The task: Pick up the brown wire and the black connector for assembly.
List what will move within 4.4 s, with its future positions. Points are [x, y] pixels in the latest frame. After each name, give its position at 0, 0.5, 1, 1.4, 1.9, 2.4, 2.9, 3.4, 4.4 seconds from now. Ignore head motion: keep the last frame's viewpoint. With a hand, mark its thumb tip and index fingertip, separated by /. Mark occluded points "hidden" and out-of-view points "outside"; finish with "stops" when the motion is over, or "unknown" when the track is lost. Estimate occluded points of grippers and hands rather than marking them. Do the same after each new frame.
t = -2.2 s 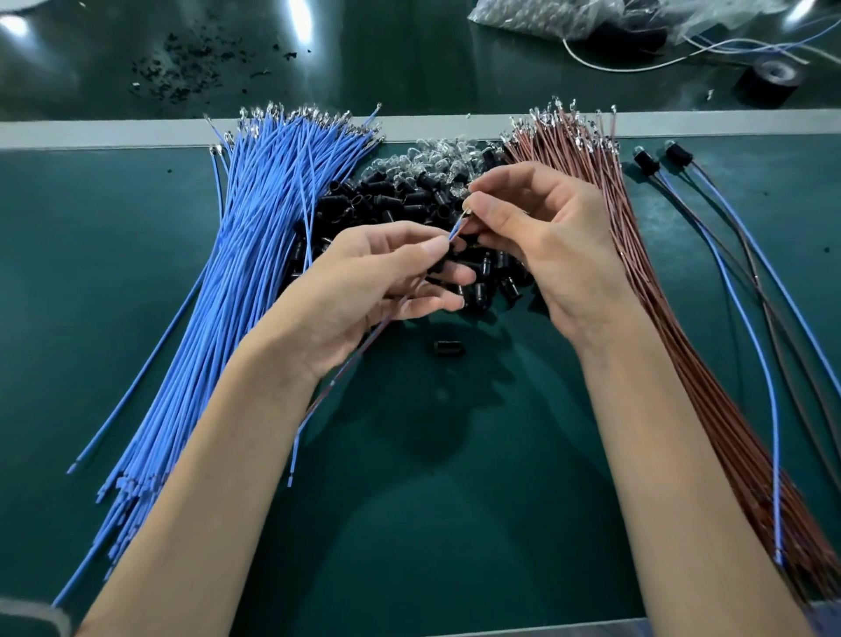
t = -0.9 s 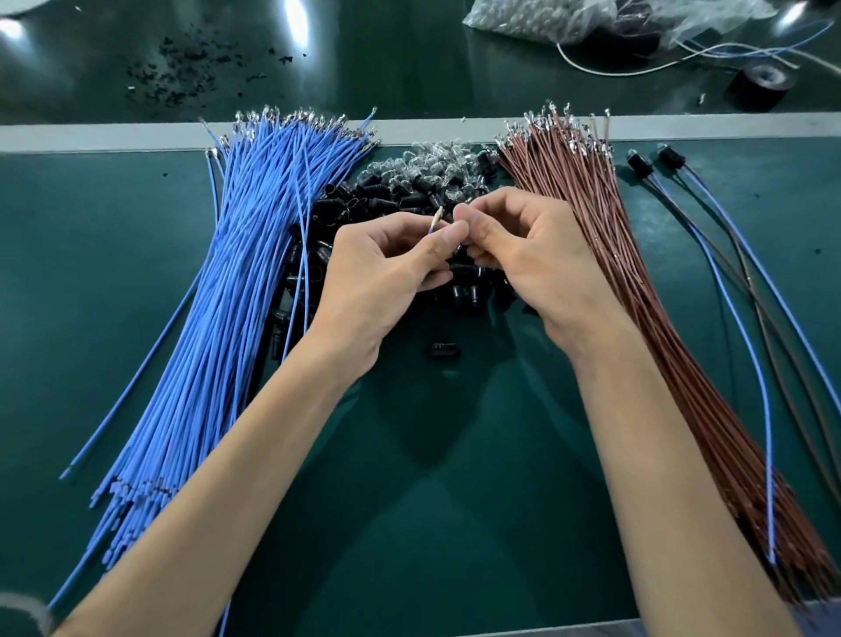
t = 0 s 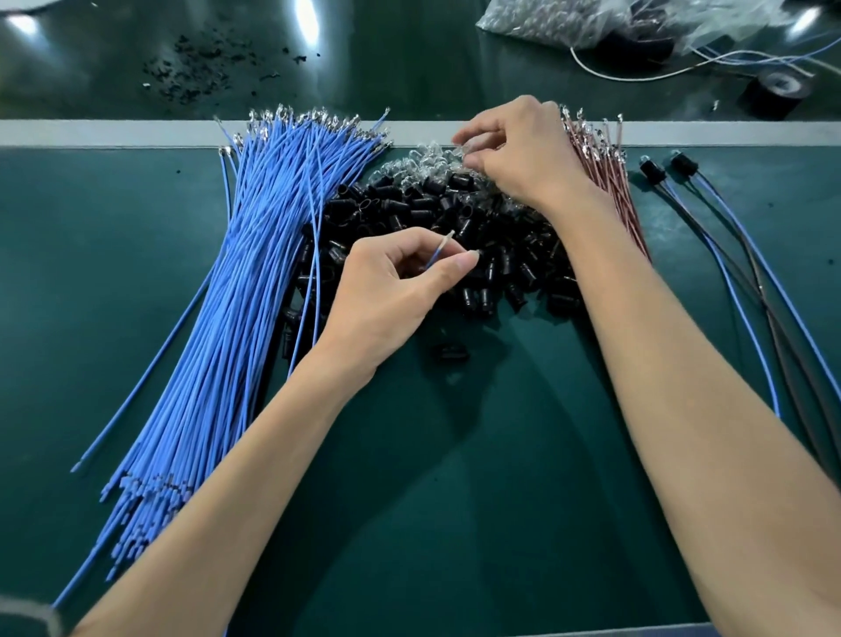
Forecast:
blue and brown wire pair with black connector: [436, 253] [434, 248] [437, 255] [436, 257] [434, 256] [431, 253] [431, 247] [431, 250] [455, 246]
small clear LED bulb: [461, 152] [466, 232] [465, 251] hidden hidden hidden [473, 240] [473, 246] [469, 240]
left hand: [477, 251]/[473, 266] [468, 251]/[470, 261] [464, 256]/[462, 267] [461, 258]/[462, 268] [458, 255]/[462, 269] [458, 250]/[462, 266] [459, 247]/[460, 262] [463, 249]/[465, 261] [449, 235]/[461, 240]
right hand: [473, 158]/[456, 133] [465, 238]/[463, 222] [465, 258]/[463, 240] [462, 270]/[461, 241] [468, 264]/[461, 244] [466, 254]/[463, 237] [464, 253]/[471, 217] [465, 256]/[470, 227] [467, 247]/[470, 212]

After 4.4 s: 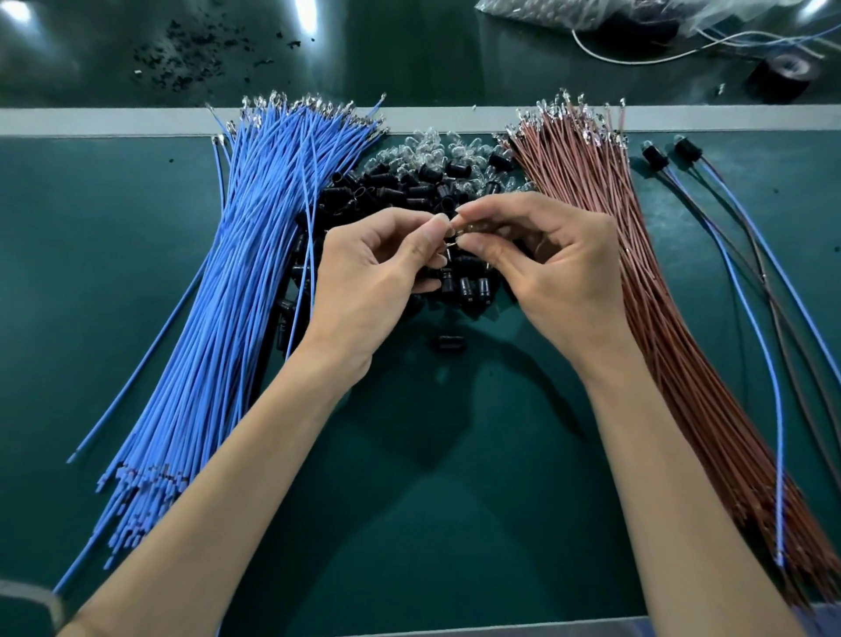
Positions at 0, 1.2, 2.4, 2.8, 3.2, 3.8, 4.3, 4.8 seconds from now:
blue and brown wire pair with black connector: [448, 234] [450, 246] [446, 260] [448, 270] [448, 267] [447, 265] [353, 337] [345, 338]
small clear LED bulb: [463, 227] [467, 233] hidden hidden hidden hidden [489, 242] [490, 241]
left hand: [443, 222]/[454, 228] [449, 231]/[453, 247] [457, 248]/[454, 267] [449, 256]/[454, 275] [454, 257]/[451, 279] [453, 263]/[450, 283] [436, 285]/[438, 314] [446, 304]/[430, 299]
right hand: [460, 235]/[463, 199] [456, 238]/[466, 177] [448, 255]/[449, 229] [453, 262]/[453, 239] [449, 267]/[450, 243] [447, 261]/[448, 237] [480, 246]/[484, 218] [481, 250]/[487, 213]

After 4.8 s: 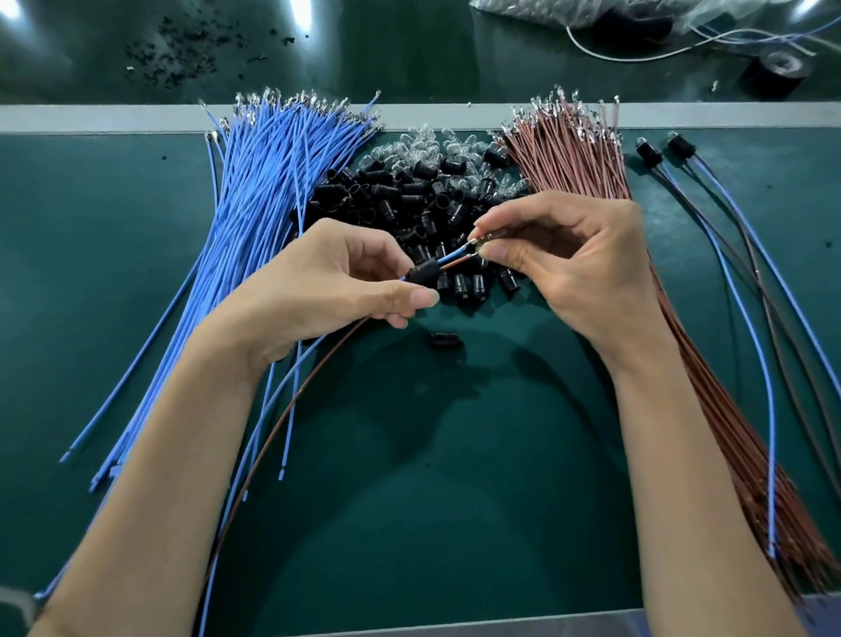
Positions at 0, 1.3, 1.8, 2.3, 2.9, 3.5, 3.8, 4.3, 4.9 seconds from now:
blue and brown wire pair with black connector: [339, 335] [314, 351] [451, 256] [298, 386] [329, 379] [324, 389] [323, 401] [454, 235] [355, 459]
small clear LED bulb: [484, 238] [481, 232] [477, 236] [471, 236] [474, 223] [469, 211] [473, 211] [469, 191] [475, 199]
left hand: [440, 300]/[424, 295] [452, 266]/[451, 287] [450, 260]/[457, 286] [452, 249]/[458, 282] [449, 231]/[460, 264] [446, 218]/[453, 256] [455, 214]/[450, 271] [439, 226]/[459, 257] [449, 234]/[469, 260]
right hand: [475, 247]/[480, 209] [468, 245]/[471, 192] [461, 248]/[461, 214] [473, 235]/[471, 207] [469, 230]/[475, 199] [473, 220]/[475, 172] [472, 215]/[477, 166] [444, 209]/[460, 162] [454, 209]/[464, 186]

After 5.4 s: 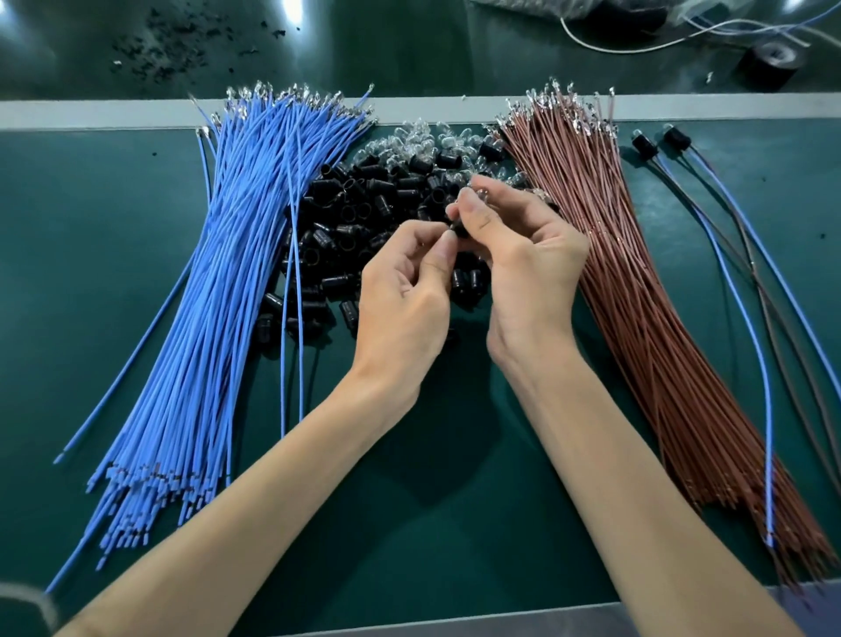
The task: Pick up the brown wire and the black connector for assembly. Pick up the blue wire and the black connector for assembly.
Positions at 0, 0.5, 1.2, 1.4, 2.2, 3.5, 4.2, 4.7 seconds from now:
blue and brown wire pair with black connector: [456, 229] [370, 435] [364, 448] [367, 440] [363, 443] [780, 270] [762, 259] [762, 259]
left hand: [447, 234]/[468, 246] [454, 232]/[458, 259] [447, 229]/[465, 245] [440, 233]/[460, 246] [450, 215]/[460, 231] [477, 264]/[474, 247] [445, 240]/[433, 206] [479, 261]/[474, 278]
right hand: [459, 204]/[468, 185] [455, 200]/[454, 191] [446, 194]/[454, 186] [440, 205]/[445, 195] [446, 184]/[437, 185] [641, 107]/[634, 79] [463, 160]/[458, 159] [534, 231]/[565, 218]

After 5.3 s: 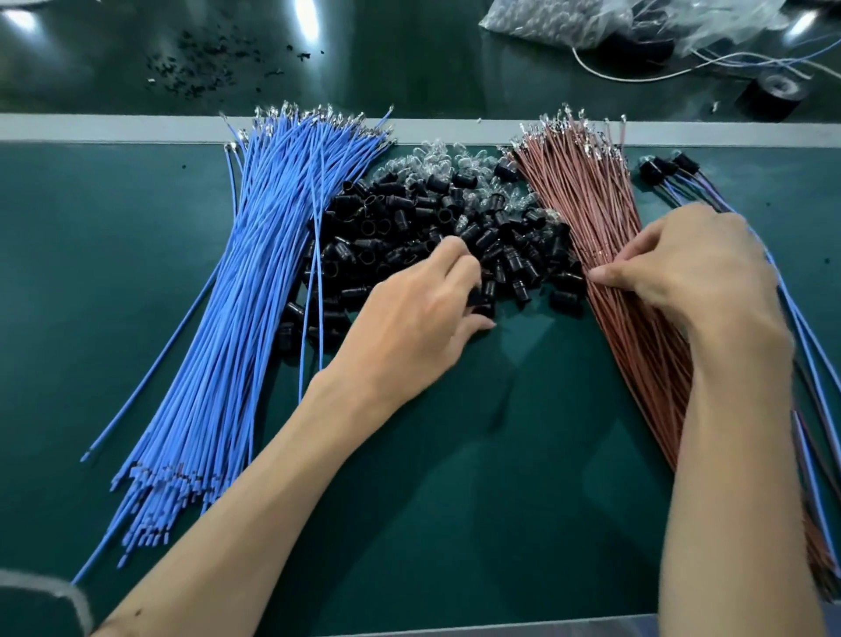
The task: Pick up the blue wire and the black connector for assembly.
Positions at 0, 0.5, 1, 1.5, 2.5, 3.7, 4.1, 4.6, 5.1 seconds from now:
black plastic connector: hidden [489, 279] [351, 196] [454, 256] [452, 253] [460, 247] hidden hidden hidden
brown wire: [602, 276] [541, 190] [561, 105] [543, 90] [574, 73] [550, 91] [478, 114] [464, 207] [445, 310]
left hand: [489, 321]/[464, 295] [538, 274]/[520, 300] [367, 203]/[378, 221] [460, 257]/[461, 242] [464, 254]/[457, 242] [468, 251]/[484, 243] [470, 229]/[482, 237] [471, 223]/[479, 219] [471, 221]/[489, 216]
right hand: [575, 269]/[607, 274] [620, 53]/[605, 84] outside [492, 155]/[571, 79] [513, 153]/[513, 164] [469, 218]/[478, 220] [427, 290]/[439, 307] [410, 306]/[429, 327] [404, 413]/[438, 418]

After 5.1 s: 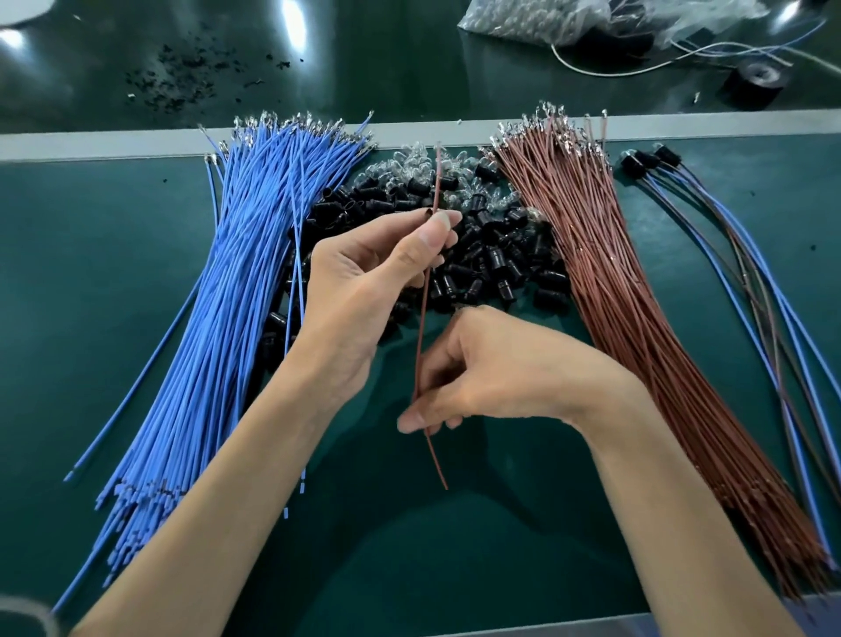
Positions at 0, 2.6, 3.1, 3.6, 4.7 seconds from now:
black plastic connector: hidden hidden [420, 245] [426, 254] [437, 254]
brown wire: [423, 315] hidden [418, 354] [417, 358] [418, 361]
blue wire: hidden [271, 155] [510, 75] [548, 72] [559, 60]
right hand: [387, 420]/[422, 423] [276, 101]/[271, 122] outside/[517, 13] [547, 72]/[558, 54] [550, 72]/[559, 56]

